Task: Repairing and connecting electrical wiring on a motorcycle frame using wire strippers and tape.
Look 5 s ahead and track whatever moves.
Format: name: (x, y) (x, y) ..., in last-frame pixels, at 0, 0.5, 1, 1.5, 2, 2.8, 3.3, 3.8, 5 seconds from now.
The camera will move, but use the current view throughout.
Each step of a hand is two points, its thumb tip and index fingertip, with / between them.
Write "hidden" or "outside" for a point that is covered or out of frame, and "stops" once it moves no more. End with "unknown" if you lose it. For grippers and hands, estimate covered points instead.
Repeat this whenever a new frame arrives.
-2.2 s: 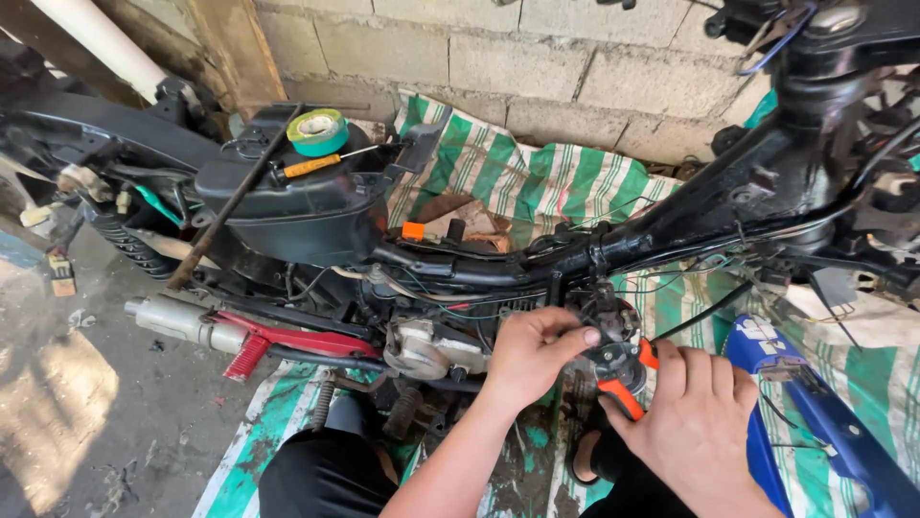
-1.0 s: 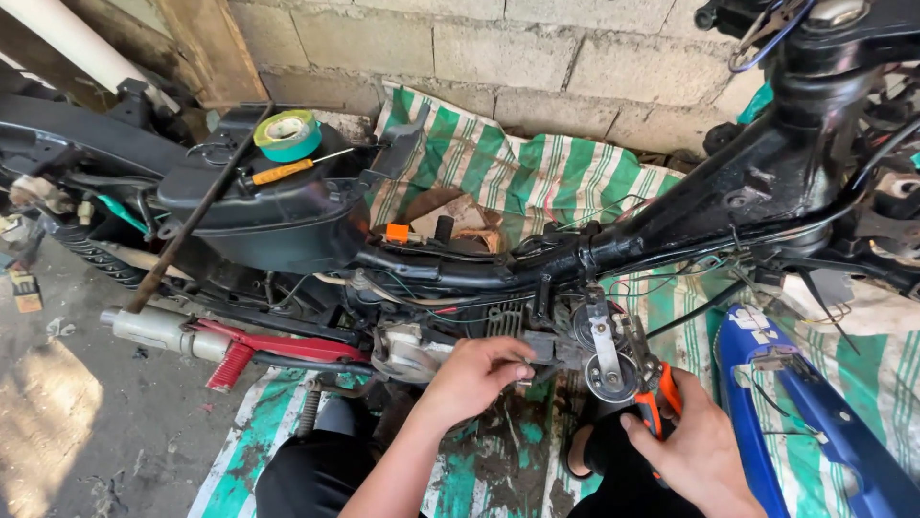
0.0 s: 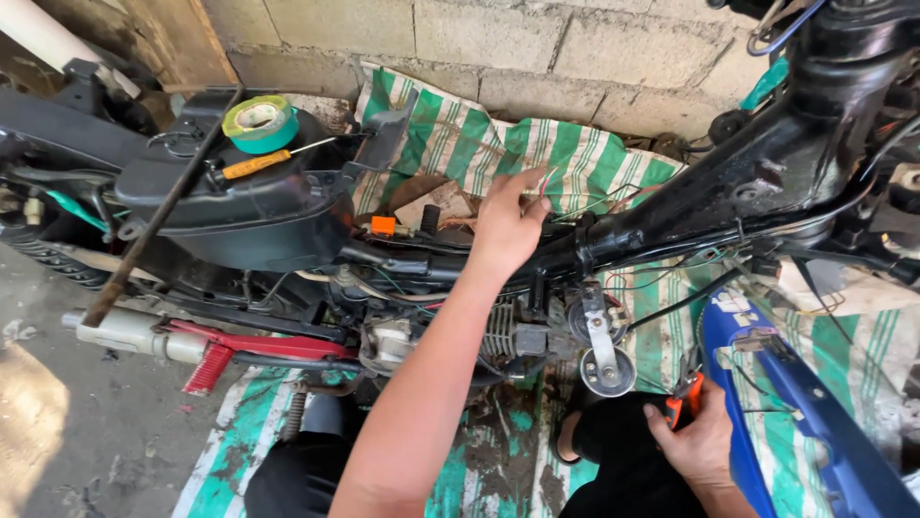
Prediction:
thin green wire: (582, 209) (584, 210) (581, 206) (564, 201) (560, 204) (564, 211) (560, 211) (581, 203) (581, 203)
left hand: (542, 207)/(543, 178) (548, 219)/(543, 207) (541, 211)/(534, 192) (521, 187)/(506, 164) (509, 185)/(489, 180) (515, 187)/(503, 177) (503, 191)/(490, 183) (513, 244)/(507, 234) (517, 415)/(518, 413)

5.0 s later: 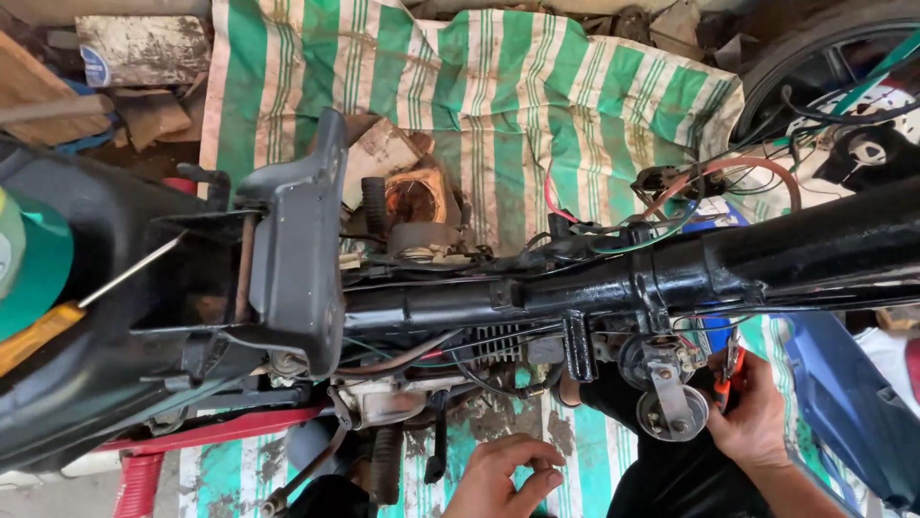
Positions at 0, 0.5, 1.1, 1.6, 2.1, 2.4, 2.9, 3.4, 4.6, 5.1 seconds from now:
orange-handled wire strippers: (729, 364) (720, 371) (718, 374) (728, 367) (741, 360) (754, 363) (756, 358) (747, 356) (756, 361) (758, 360)
left hand: (559, 479)/(558, 472) (561, 495)/(532, 503) (568, 501)/(534, 503) (577, 511)/(561, 503) (598, 517)/(588, 503) (607, 514)/(598, 504) (780, 517)/(700, 410) (769, 377)/(717, 299) (582, 280)/(574, 264) (530, 226)/(516, 218)
right hand: (698, 398)/(727, 355) (691, 401)/(728, 351) (694, 407)/(727, 358) (702, 395)/(733, 350) (711, 385)/(735, 344) (722, 384)/(743, 345) (724, 378)/(746, 339) (710, 371)/(738, 336) (723, 377)/(742, 341) (725, 383)/(743, 345)

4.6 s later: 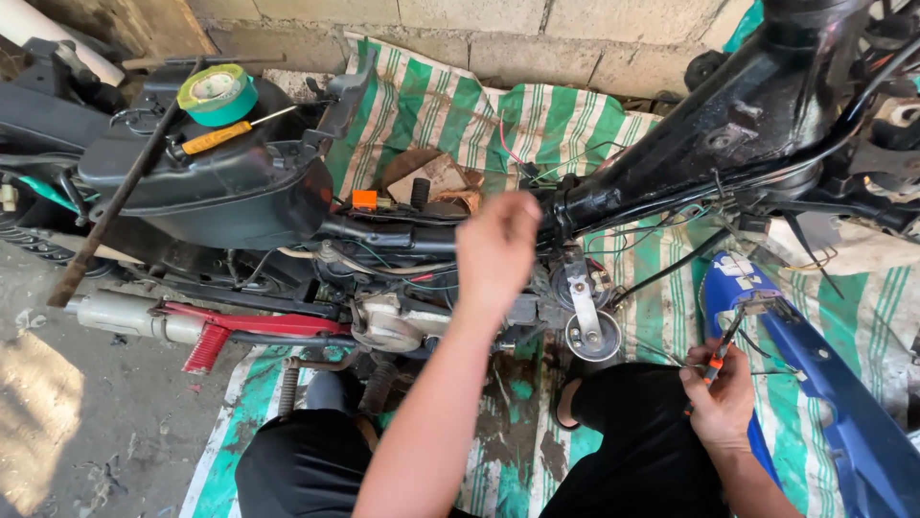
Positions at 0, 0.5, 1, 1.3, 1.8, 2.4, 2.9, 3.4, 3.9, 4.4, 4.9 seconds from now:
orange-handled wire strippers: (717, 358) (718, 356) (721, 369) (562, 398) (349, 322) (350, 220) stops
left hand: (537, 217)/(535, 208) (516, 189)/(508, 185) (485, 235)/(478, 226) (377, 349)/(383, 341) (196, 282)/(200, 279) (245, 281)/(252, 278) (267, 278)/(270, 273) (275, 260)/(267, 255) (457, 181)/(444, 150) (510, 175)/(508, 149) (503, 171)/(509, 161)
right hand: (688, 373)/(711, 343) (689, 378)/(710, 346) (696, 385)/(719, 353) (543, 452)/(564, 377) (372, 331)/(381, 310) (380, 257)/(388, 225) (225, 387)/(140, 341) unknown

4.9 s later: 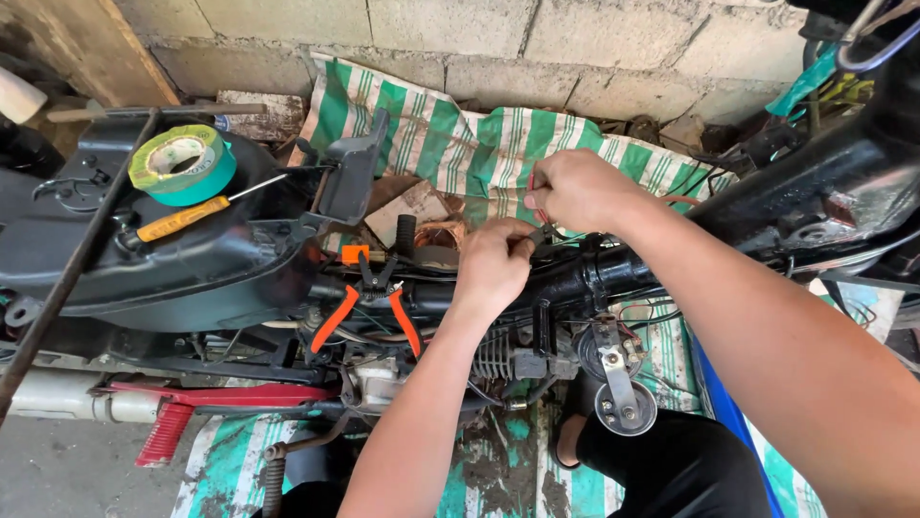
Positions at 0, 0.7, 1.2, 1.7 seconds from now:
thin red wire: (536, 201) (540, 207) (542, 220) (537, 214)
left hand: (529, 246)/(533, 234) (528, 207)/(508, 208) (552, 234)/(545, 230) (544, 230)/(538, 226)
right hand: (538, 200)/(544, 208) (554, 219)/(553, 204) (546, 209)/(537, 205) (553, 223)/(541, 200)

